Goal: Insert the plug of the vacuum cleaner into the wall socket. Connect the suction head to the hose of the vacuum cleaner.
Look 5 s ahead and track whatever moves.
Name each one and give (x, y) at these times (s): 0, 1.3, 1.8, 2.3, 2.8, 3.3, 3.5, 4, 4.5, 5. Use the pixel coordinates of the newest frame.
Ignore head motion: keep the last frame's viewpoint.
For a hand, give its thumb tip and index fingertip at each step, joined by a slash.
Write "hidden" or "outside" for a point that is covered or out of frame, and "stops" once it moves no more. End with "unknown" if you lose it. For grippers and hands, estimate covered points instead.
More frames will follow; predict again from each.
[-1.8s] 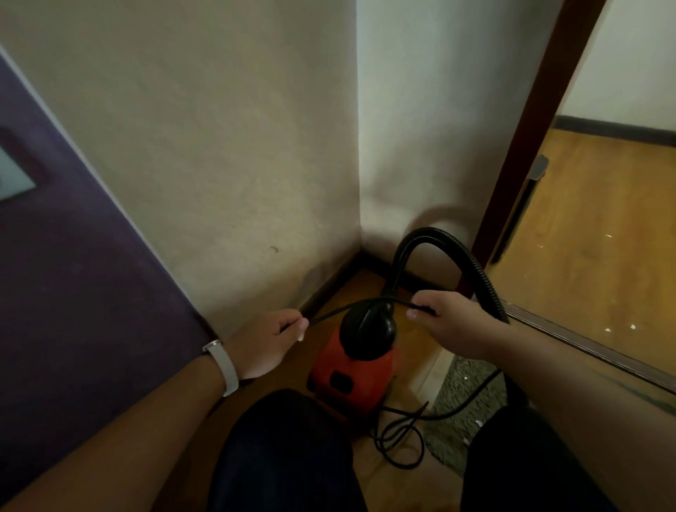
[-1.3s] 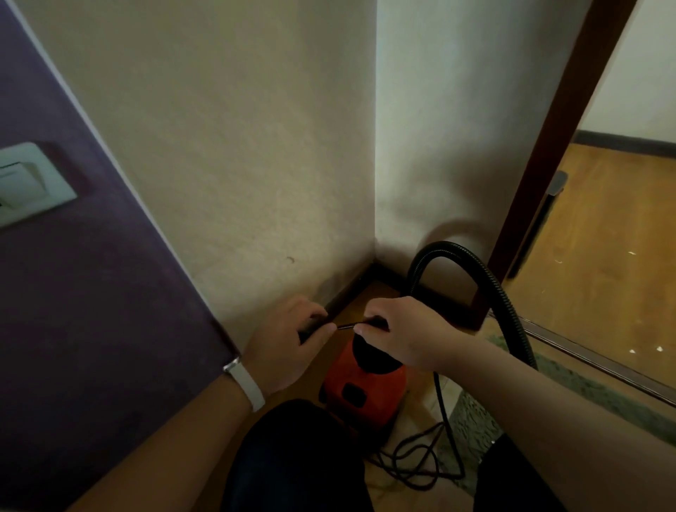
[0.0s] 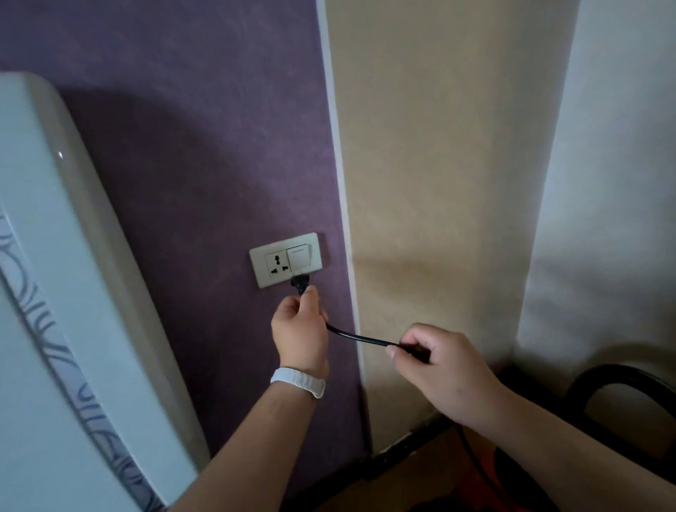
black power cord with plug: (354, 337) (338, 307) outside stops
black vacuum hose with suction head: (639, 378) (639, 378) (639, 378) (639, 378) outside outside outside outside outside outside
left hand: (309, 291)/(312, 304) (284, 276)/(291, 292) (324, 310)/(328, 334) (508, 452)/(505, 420) outside outside outside outside outside outside
right hand: (389, 349)/(412, 367) (370, 325)/(383, 340) (393, 364)/(393, 359) (555, 444)/(544, 419) outside outside outside outside outside outside

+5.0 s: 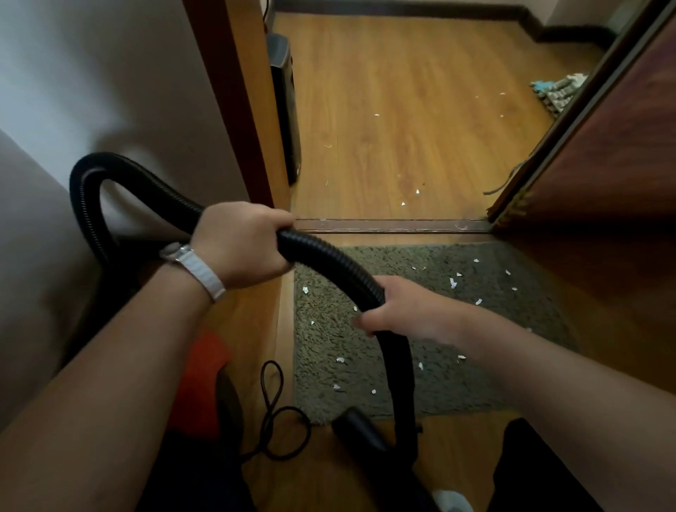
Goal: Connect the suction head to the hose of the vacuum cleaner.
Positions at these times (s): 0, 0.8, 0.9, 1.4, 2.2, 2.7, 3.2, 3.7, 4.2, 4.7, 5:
black vacuum hose with suction head: (333, 264) (492, 281) (494, 286) (483, 252) (435, 307) (453, 355) (426, 352) (465, 335) (478, 338) (439, 342) (414, 363)
left hand: (299, 251)/(284, 245) (394, 291)/(386, 276) (399, 293)/(386, 284) (401, 287)/(392, 283) (373, 341)/(345, 318) (433, 393)/(398, 365) (369, 273)/(360, 275) (352, 229)/(336, 228) (354, 221)/(344, 234) (344, 222)/(339, 234) (297, 224)/(276, 220)
right hand: (353, 325)/(355, 311) (424, 299)/(419, 286) (423, 306)/(420, 292) (419, 265)/(415, 230) (444, 240)/(451, 228) (437, 249)/(445, 233) (469, 274)/(466, 246) (511, 270)/(510, 241) (454, 315)/(462, 311) (422, 279)/(425, 270) (401, 280)/(402, 268)

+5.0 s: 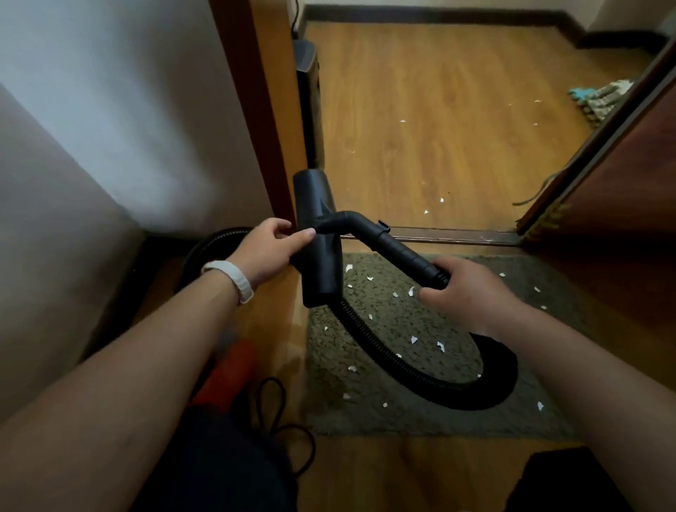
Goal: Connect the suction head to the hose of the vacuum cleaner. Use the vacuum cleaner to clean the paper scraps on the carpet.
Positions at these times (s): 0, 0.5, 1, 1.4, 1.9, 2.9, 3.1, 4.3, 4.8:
black vacuum hose with suction head: (423, 384) (361, 409) (330, 414) (330, 422) (342, 411) (412, 362) (411, 374) (425, 360) (376, 347)
left hand: (312, 227)/(293, 222) (140, 355)/(136, 338) (154, 464)/(133, 373) (161, 464)/(148, 368) (162, 446)/(136, 364) (360, 335)/(363, 309) (348, 324)/(350, 313) (370, 335)/(367, 321) (323, 324)/(315, 313)
right hand: (418, 291)/(419, 279) (336, 313)/(341, 300) (296, 320)/(300, 307) (290, 325)/(294, 313) (316, 313)/(319, 299) (443, 264)/(449, 260) (451, 268)/(461, 267) (470, 297)/(474, 288) (419, 293)/(423, 290)

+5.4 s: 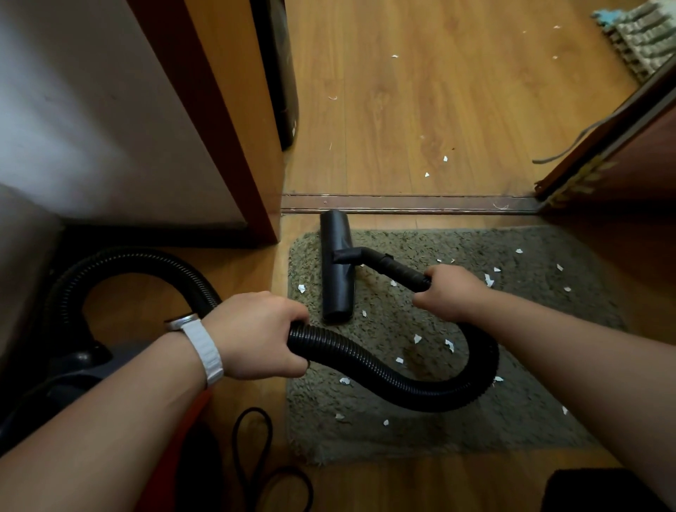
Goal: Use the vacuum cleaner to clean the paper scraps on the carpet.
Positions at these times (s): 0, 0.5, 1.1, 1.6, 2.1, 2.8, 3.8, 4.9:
black vacuum hose with suction head: (375, 375) (375, 377) (370, 374) (356, 372) (386, 359) (381, 359) (372, 382) (396, 362)
left hand: (307, 358)/(295, 339) (309, 360)/(295, 341) (302, 360)/(287, 342) (284, 362)/(270, 344) (320, 357)/(307, 339) (312, 385)/(293, 363) (307, 392)/(292, 369) (328, 384)/(307, 365)
right hand: (415, 297)/(422, 290) (411, 297)/(419, 292) (409, 284)/(424, 282) (394, 287)/(403, 278) (434, 281)/(435, 269) (423, 264)/(432, 255) (396, 290)/(401, 279) (459, 270)/(464, 261)

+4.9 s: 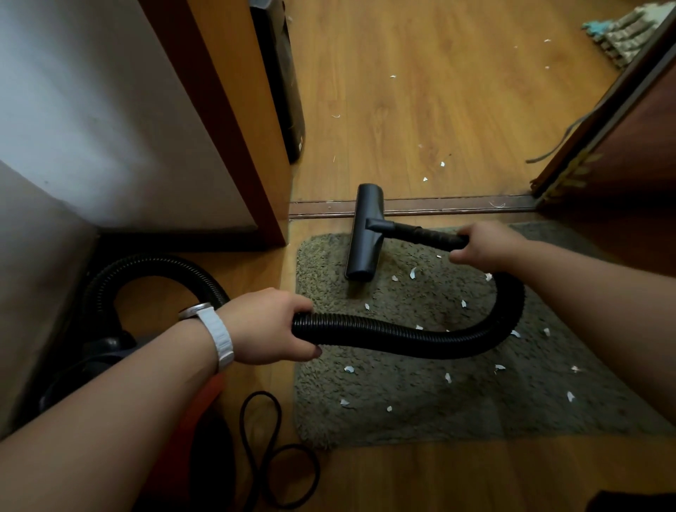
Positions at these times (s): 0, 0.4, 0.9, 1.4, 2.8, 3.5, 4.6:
black vacuum hose with suction head: (391, 339) (417, 371) (437, 392) (383, 420) (386, 413) (414, 401) (401, 445)
left hand: (324, 350)/(306, 334) (373, 374)/(341, 351) (381, 402)/(344, 372) (326, 431)/(291, 394) (328, 422)/(295, 390) (358, 408)/(325, 377) (338, 451)/(306, 421)
right hand: (450, 257)/(456, 250) (457, 296)/(457, 288) (483, 300)/(488, 293) (402, 313)/(402, 304) (397, 305)/(398, 296) (441, 312)/(439, 304) (429, 347)/(424, 337)

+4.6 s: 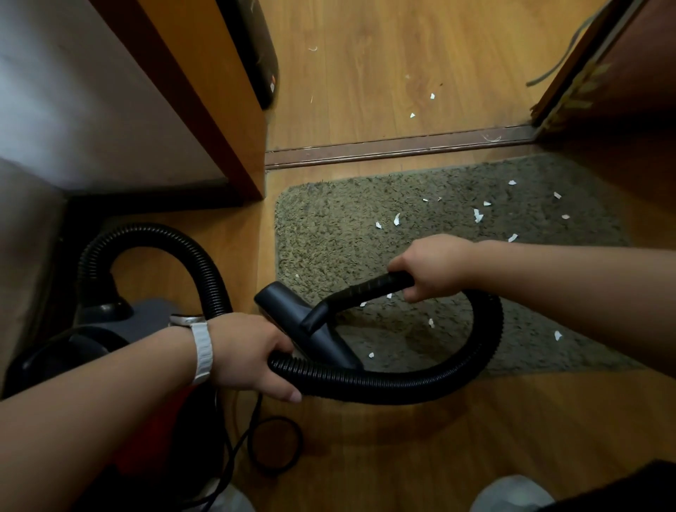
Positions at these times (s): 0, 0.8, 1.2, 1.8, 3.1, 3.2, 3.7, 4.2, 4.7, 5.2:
black vacuum hose with suction head: (370, 387) (376, 395) (385, 367) (382, 374) (413, 365) (421, 369) (430, 378) (416, 403) (432, 387) (433, 389)
left hand: (302, 394)/(272, 368) (300, 400)/(271, 370) (314, 397)/(286, 365) (307, 398)/(280, 368) (336, 376)/(309, 348) (346, 376)/(319, 349) (355, 393)/(325, 359) (338, 407)/(314, 371) (350, 394)/(324, 360) (354, 397)/(328, 361)
right hand: (404, 292)/(401, 282) (402, 303)/(396, 291) (436, 261)/(435, 251) (414, 261)/(414, 252) (459, 263)/(459, 253) (472, 270)/(469, 260) (494, 275)/(493, 264) (471, 310)/(467, 296) (495, 289)/(493, 279) (496, 306)/(487, 290)

